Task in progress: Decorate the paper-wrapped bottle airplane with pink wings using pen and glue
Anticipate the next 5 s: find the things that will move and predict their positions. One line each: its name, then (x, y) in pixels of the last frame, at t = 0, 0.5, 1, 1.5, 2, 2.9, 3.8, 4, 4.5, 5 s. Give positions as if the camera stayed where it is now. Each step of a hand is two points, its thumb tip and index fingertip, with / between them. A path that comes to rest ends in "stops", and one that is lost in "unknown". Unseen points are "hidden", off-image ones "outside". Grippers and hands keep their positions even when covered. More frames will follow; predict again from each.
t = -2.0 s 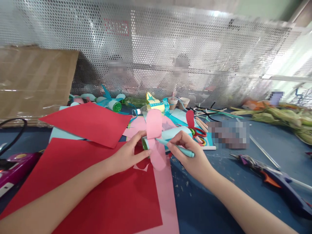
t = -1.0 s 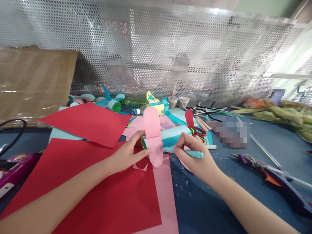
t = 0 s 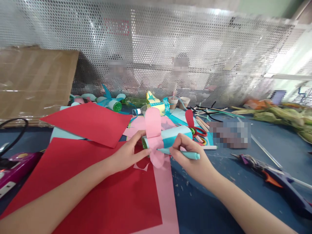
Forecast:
teal marker pen: (179, 153) (173, 152) (187, 144) (179, 145) stops
right hand: (171, 150)/(179, 155) (166, 149)/(173, 153) (180, 138)/(188, 146) (172, 141)/(177, 145) (171, 141)/(179, 148) (171, 140)/(180, 147) (170, 142)/(179, 148) (171, 141)/(179, 148) stops

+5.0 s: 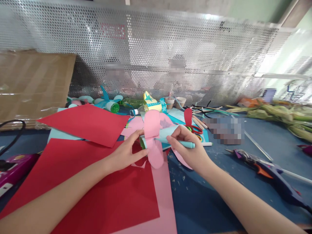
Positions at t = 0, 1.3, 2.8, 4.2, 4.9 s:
teal marker pen: (175, 142) (177, 144) (177, 143) (170, 146) (169, 146)
right hand: (168, 137)/(176, 143) (169, 138)/(177, 145) (169, 137)/(177, 144) (163, 143)/(170, 147) (163, 142)/(170, 147)

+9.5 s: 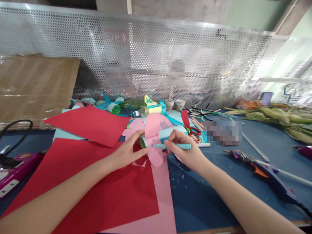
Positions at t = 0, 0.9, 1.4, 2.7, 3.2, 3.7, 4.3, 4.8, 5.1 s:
right hand: (164, 142)/(171, 147) (165, 140)/(172, 147) (166, 139)/(174, 145) (167, 139)/(174, 145) (167, 139)/(174, 145) stops

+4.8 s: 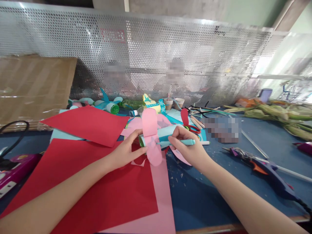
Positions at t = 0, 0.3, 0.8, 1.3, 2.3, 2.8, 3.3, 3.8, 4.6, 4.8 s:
teal marker pen: (175, 143) (174, 142) (173, 143) (171, 143) (173, 143) (173, 143) (173, 143) (168, 154) (172, 146) (172, 146)
right hand: (168, 137)/(176, 142) (167, 137)/(175, 143) (166, 138)/(174, 144) (165, 138)/(172, 144) (166, 138)/(173, 144) (166, 138)/(174, 144) (166, 138)/(174, 144) (167, 149)/(161, 152) (163, 141)/(172, 145) (163, 141)/(172, 146)

